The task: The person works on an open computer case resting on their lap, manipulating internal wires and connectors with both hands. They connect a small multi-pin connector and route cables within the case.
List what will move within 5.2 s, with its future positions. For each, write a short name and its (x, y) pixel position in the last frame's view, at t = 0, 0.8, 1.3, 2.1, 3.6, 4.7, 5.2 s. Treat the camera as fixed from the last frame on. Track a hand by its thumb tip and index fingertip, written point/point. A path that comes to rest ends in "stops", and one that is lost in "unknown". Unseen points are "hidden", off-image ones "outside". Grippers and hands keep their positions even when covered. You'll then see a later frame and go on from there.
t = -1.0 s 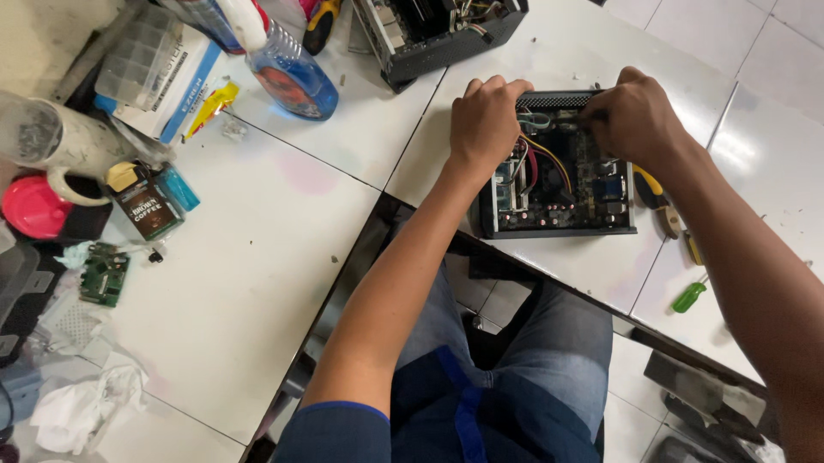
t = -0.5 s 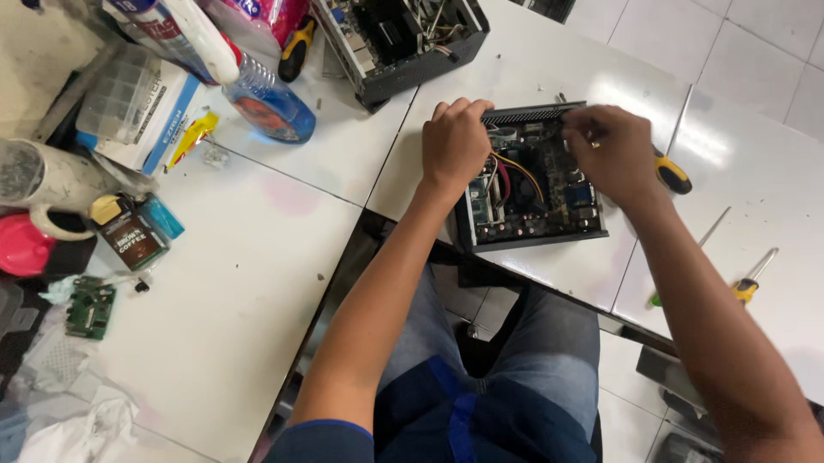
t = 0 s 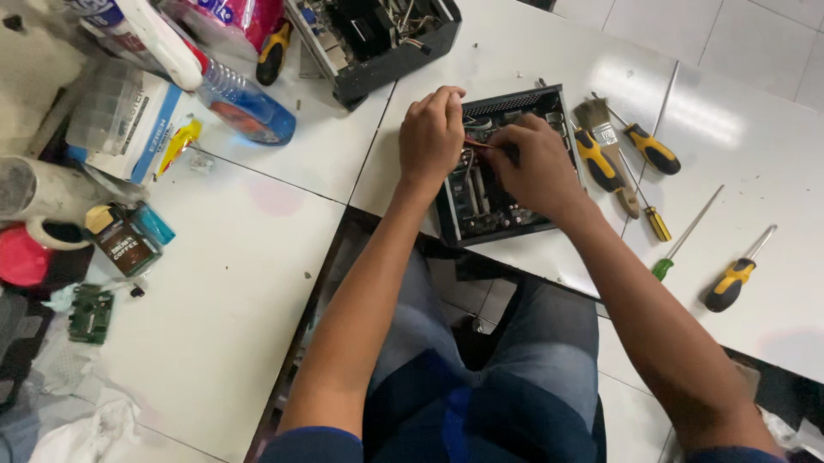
yellow, red and black power cable: (476, 144) (502, 128) (502, 142) (490, 160) (499, 142) (488, 155) (477, 158)
red SATA data cable: (479, 177) (479, 177) (479, 177) (479, 177) (471, 155) (479, 163) (480, 152)
left hand: (453, 97)/(463, 95) (460, 135)/(460, 107) (470, 123)/(455, 137) (471, 189)/(462, 184) (462, 171)/(461, 167) (485, 206)/(492, 194) (498, 204)/(501, 190)
right hand: (488, 151)/(488, 145) (533, 149)/(528, 139) (534, 172)/(536, 156) (538, 175)/(545, 165) (555, 158)/(552, 147) (512, 201)/(517, 184) (508, 214)/(491, 199)

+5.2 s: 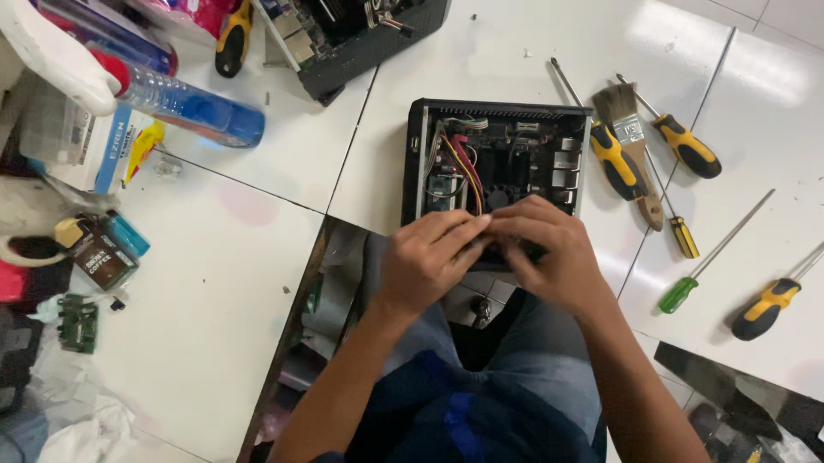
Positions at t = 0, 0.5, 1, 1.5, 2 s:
yellow, red and black power cable: (466, 170) (436, 161) (441, 160) (456, 162) (466, 171)
red SATA data cable: (469, 165) (481, 160) (493, 137) (497, 155) (518, 139)
left hand: (487, 231)/(489, 218) (409, 201)/(413, 193) (400, 198)/(417, 189) (442, 197)/(442, 192) (480, 232)/(485, 224)
right hand: (499, 241)/(480, 223) (481, 207)/(476, 192) (512, 169)/(500, 162) (477, 208)/(475, 187) (535, 164)/(536, 141)

